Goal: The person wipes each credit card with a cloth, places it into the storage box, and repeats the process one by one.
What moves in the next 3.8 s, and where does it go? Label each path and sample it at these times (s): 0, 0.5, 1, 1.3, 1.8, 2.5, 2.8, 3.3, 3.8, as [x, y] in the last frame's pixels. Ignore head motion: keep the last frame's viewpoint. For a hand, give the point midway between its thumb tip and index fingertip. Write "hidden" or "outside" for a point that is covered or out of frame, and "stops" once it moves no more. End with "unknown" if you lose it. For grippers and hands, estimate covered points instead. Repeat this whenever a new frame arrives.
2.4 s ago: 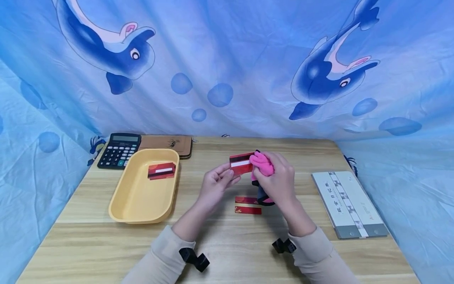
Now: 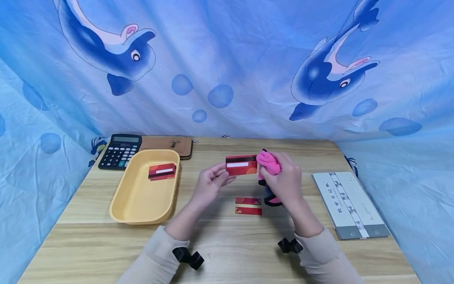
red credit card: [241, 165] [223, 163] [202, 158] [186, 157] [163, 161] [163, 171] stops
pink and gray cloth: [268, 171] [278, 172] [279, 173] [280, 173] stops
left hand: [226, 169] [207, 163] [184, 159] [167, 159] [143, 164] [143, 171] [142, 167] [176, 163] [214, 182]
right hand: [261, 159] [271, 160] [273, 160] [274, 161] stops

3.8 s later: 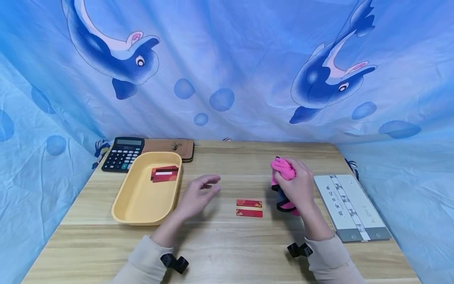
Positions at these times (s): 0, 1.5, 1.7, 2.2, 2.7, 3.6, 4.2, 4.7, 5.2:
red credit card: [249, 208] [246, 208] [242, 205] [243, 171] [248, 167] [259, 158] [246, 169] stops
pink and gray cloth: [282, 177] [287, 178] [286, 178] [274, 175] [268, 174] [251, 178] [264, 176] [248, 181] [269, 177]
left hand: [216, 184] [239, 207] [235, 200] [231, 170] [236, 166] [240, 167] [233, 169] [239, 174] [230, 170]
right hand: [276, 165] [280, 166] [279, 166] [265, 165] [259, 163] [242, 170] [257, 166] [241, 174] [262, 168]

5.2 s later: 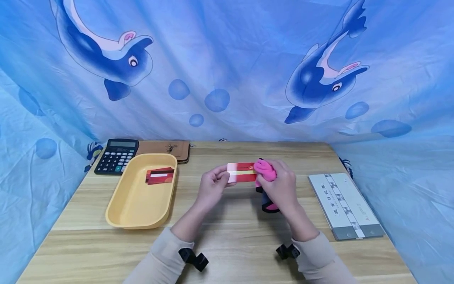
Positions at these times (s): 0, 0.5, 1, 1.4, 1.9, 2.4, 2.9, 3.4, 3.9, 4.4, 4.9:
red credit card: [242, 172] [235, 170] [236, 174] [235, 169] [243, 172] [244, 171] [245, 170] [241, 170] [237, 170] [209, 165] [171, 157]
pink and gray cloth: [265, 177] [275, 176] [275, 177] [270, 176] [257, 178] [247, 181] [259, 178] [247, 181] [265, 178] [274, 178] [277, 179]
left hand: [226, 170] [221, 171] [220, 171] [220, 171] [234, 176] [235, 176] [234, 174] [235, 176] [220, 173] [192, 165] [153, 160]
right hand: [258, 168] [267, 165] [268, 166] [262, 165] [249, 169] [239, 172] [252, 168] [237, 174] [258, 168] [268, 168] [271, 168]

